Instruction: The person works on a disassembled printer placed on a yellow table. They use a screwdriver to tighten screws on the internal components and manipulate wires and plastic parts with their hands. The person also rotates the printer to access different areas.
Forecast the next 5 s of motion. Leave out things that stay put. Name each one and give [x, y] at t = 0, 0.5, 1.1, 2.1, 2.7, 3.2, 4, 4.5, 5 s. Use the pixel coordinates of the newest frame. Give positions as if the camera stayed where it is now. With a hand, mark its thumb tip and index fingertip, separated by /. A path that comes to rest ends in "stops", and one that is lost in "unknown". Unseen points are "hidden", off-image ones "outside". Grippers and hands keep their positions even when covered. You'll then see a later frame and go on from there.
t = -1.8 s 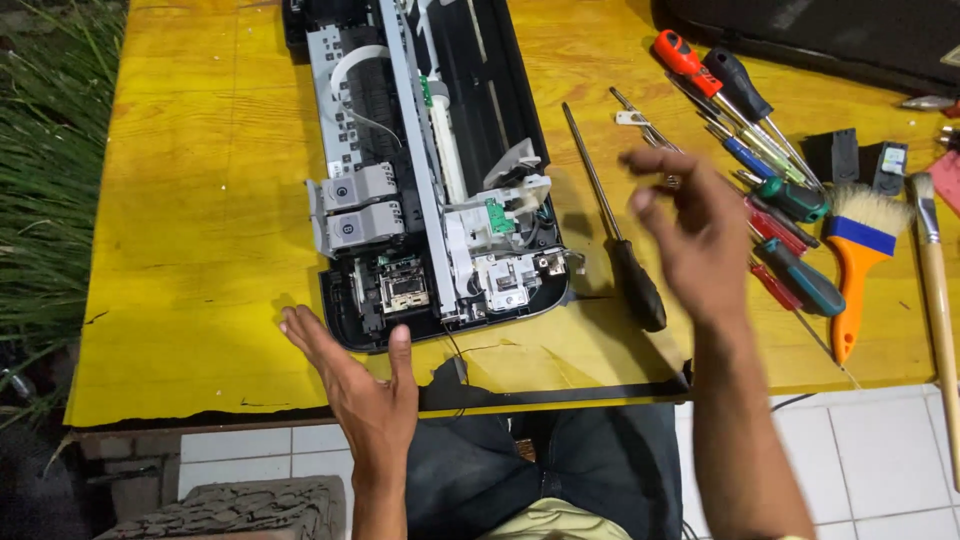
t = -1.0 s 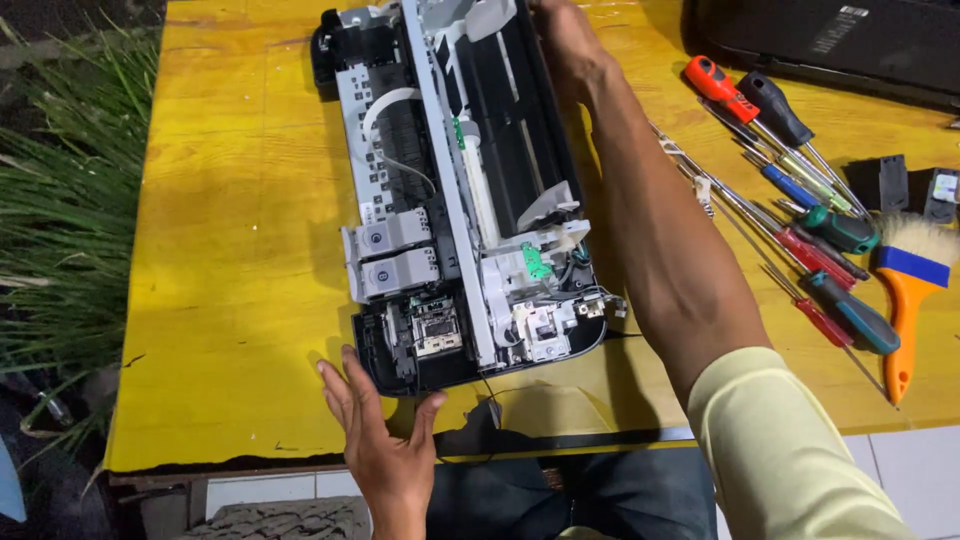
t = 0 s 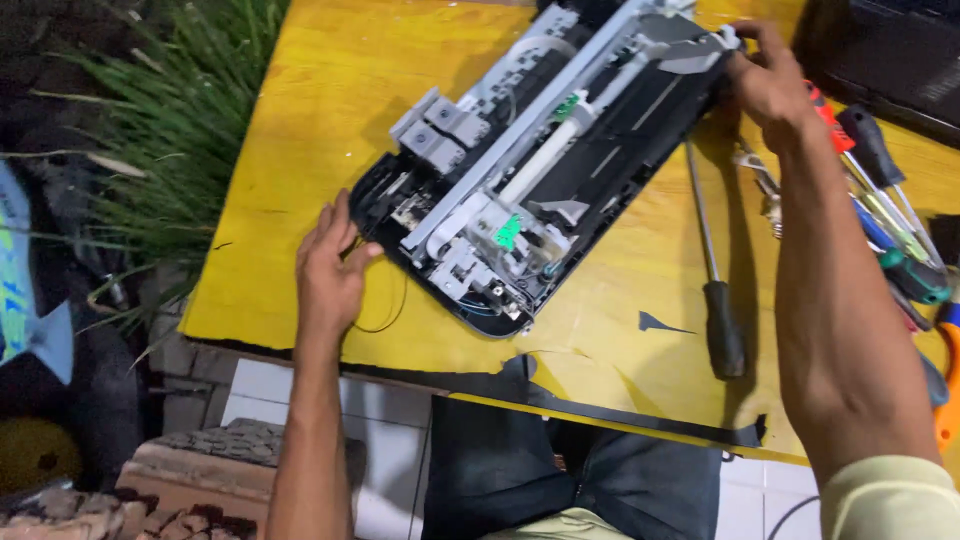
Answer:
disassembled printer: [543, 158] [536, 158] [465, 192] [433, 195] [462, 220] [477, 227] [487, 218] [486, 214] [504, 206]
left hand: [379, 251]/[339, 194] [373, 244]/[339, 197] [311, 227]/[291, 175] [281, 204]/[268, 156] [295, 163]/[299, 148] [326, 169]/[336, 134] [304, 161]/[301, 142] [289, 213]/[273, 196] [311, 265]/[291, 245]
right hand: [720, 54]/[723, 32] [729, 50]/[723, 40] [746, 80]/[691, 113] [736, 123]/[694, 125] [705, 253]/[699, 222] [712, 324]/[723, 276] [668, 340]/[702, 262] [651, 250]/[686, 159] [674, 205]/[675, 122]

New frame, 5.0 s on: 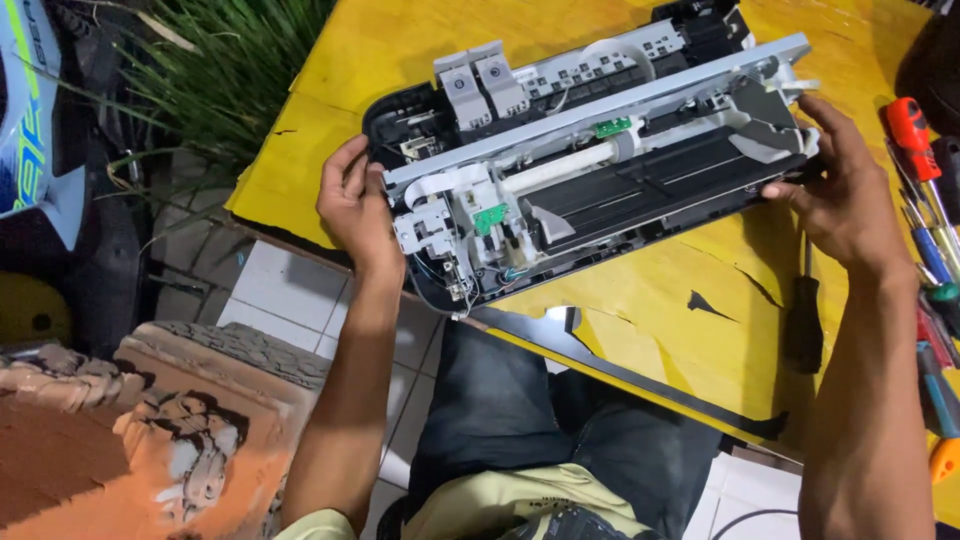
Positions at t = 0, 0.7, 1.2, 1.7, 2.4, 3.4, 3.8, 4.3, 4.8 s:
disassembled printer: [588, 153] [600, 163] [600, 163] [600, 163] [600, 163] [600, 163] [586, 165] [580, 148] [584, 131]
left hand: [377, 169]/[363, 142] [479, 322]/[460, 315] [512, 322]/[516, 311] [508, 351]/[495, 320] [382, 225]/[397, 222] [361, 179]/[362, 171] [389, 179]/[427, 168] [466, 252]/[487, 211] [581, 297]/[577, 256]
right hand: [766, 189]/[798, 101] [720, 301]/[713, 285] [589, 329]/[582, 315] [470, 307]/[479, 293] [509, 308]/[505, 313] [650, 294]/[708, 260] [636, 264]/[690, 234] [739, 159]/[727, 135] [775, 86]/[713, 67]

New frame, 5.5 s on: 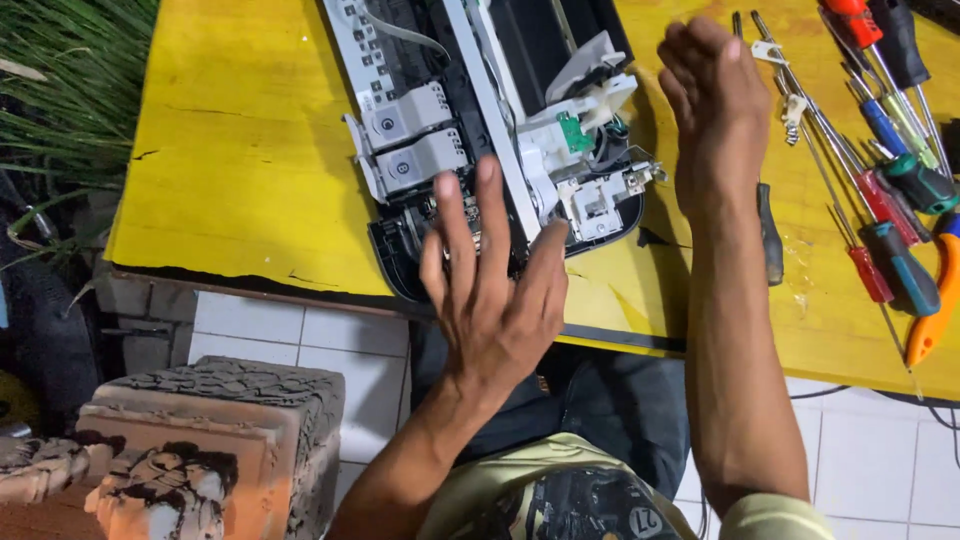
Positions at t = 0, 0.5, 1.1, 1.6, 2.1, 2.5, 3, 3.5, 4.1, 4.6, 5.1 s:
left hand: [545, 233]/[557, 231] [535, 222]/[542, 248] [556, 206]/[556, 248] [581, 209]/[583, 228] [597, 214]/[591, 222] [595, 213]/[584, 229] [583, 216]/[576, 232] [581, 215]/[578, 229] [595, 218]/[588, 229] [589, 226]/[584, 226] [593, 222]/[584, 222]
right hand: [728, 51]/[688, 23] [696, 166]/[688, 142] [682, 236]/[683, 232] [599, 245]/[602, 231] [605, 232]/[609, 226] [605, 231]/[610, 225] [610, 233]/[611, 233] [611, 233]/[613, 233] [607, 232]/[614, 229] [590, 233]/[574, 230] [593, 229]/[586, 228]

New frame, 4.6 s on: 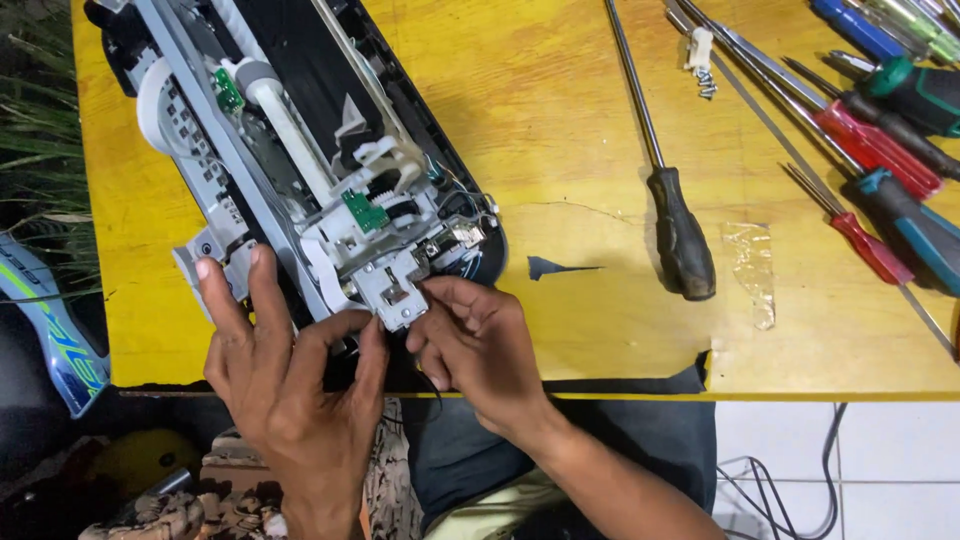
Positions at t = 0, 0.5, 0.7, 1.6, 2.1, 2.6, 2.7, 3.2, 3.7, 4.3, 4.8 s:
disassembled printer: [293, 143] [293, 143] [293, 143] [293, 143] [294, 160] [258, 174] [250, 184] [266, 176] [226, 143] [139, 188] [139, 188]
long black-handled screwdriver: [660, 165] [660, 165] [660, 165] [660, 165] [660, 165] [660, 165] [660, 165] [660, 165] [660, 165] [660, 165] [688, 175]
left hand: [376, 320]/[370, 322] [376, 317]/[365, 319] [367, 318]/[361, 317] [362, 337]/[314, 292] [403, 325]/[282, 288] [340, 357]/[252, 309] [325, 372]/[248, 319] [297, 391]/[195, 380] [319, 346]/[226, 321] [290, 338]/[145, 331] [372, 279]/[301, 244]
right hand: [415, 309]/[402, 308] [416, 304]/[409, 304] [418, 313]/[409, 315] [418, 320]/[434, 281] [394, 332]/[405, 219] [384, 361]/[387, 258] [384, 364]/[383, 269] [264, 25]/outside outside [593, 277]/[640, 254] [721, 281]/[764, 253]

